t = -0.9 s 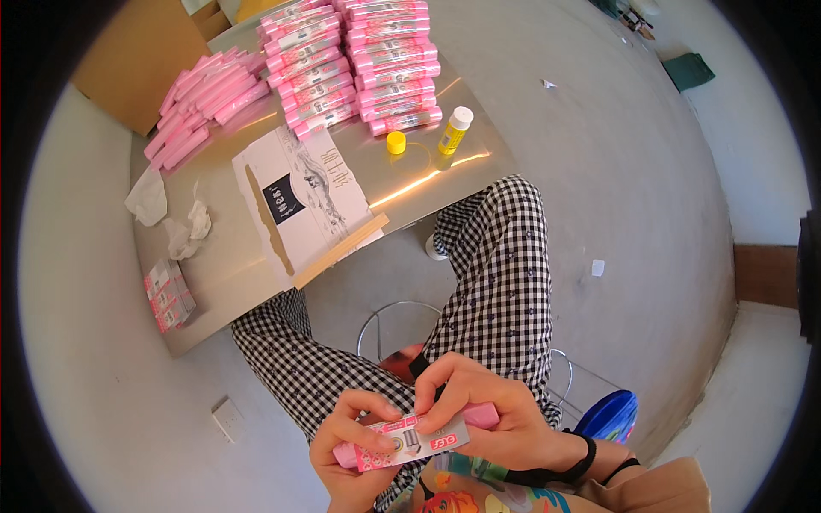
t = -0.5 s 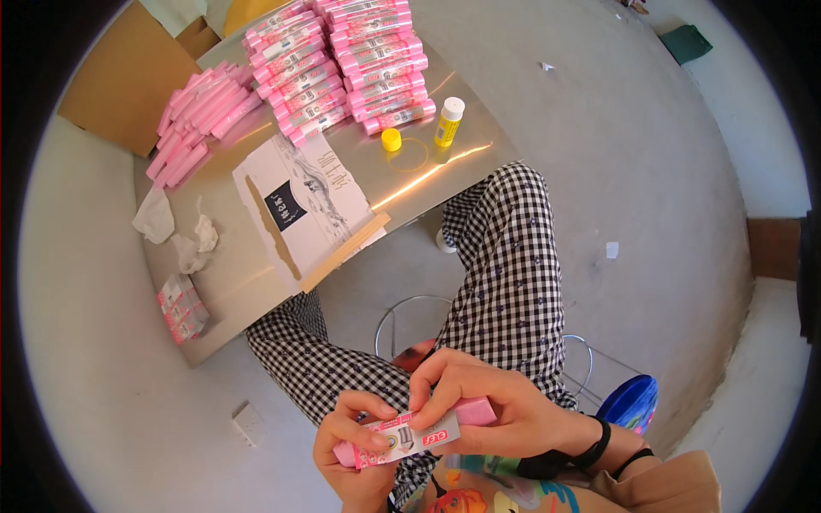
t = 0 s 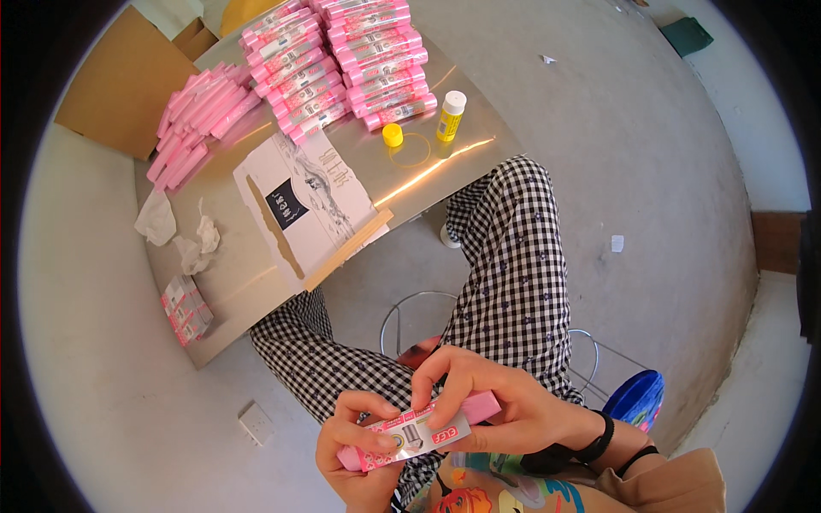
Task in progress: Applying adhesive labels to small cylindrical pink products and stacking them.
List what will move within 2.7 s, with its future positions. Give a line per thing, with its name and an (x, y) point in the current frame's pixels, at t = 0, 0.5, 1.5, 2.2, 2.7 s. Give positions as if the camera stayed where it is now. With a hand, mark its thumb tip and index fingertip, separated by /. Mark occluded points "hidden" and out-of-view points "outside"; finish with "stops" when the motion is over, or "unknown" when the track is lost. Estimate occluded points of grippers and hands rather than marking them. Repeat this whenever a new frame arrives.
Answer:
pink cylindrical product: (419, 430) (412, 436) (404, 439) stops
silver and pink printed label: (413, 436) (407, 442) (404, 452) (393, 445) (395, 449)
left hand: (405, 444)/(372, 441) (406, 448)/(371, 446) (399, 463)/(374, 458) (392, 449)/(364, 447) (398, 456)/(363, 452)
right hand: (445, 456)/(438, 429) (447, 455)/(410, 416) (455, 421)/(424, 376) (446, 449)/(403, 410) (440, 455)/(401, 423)

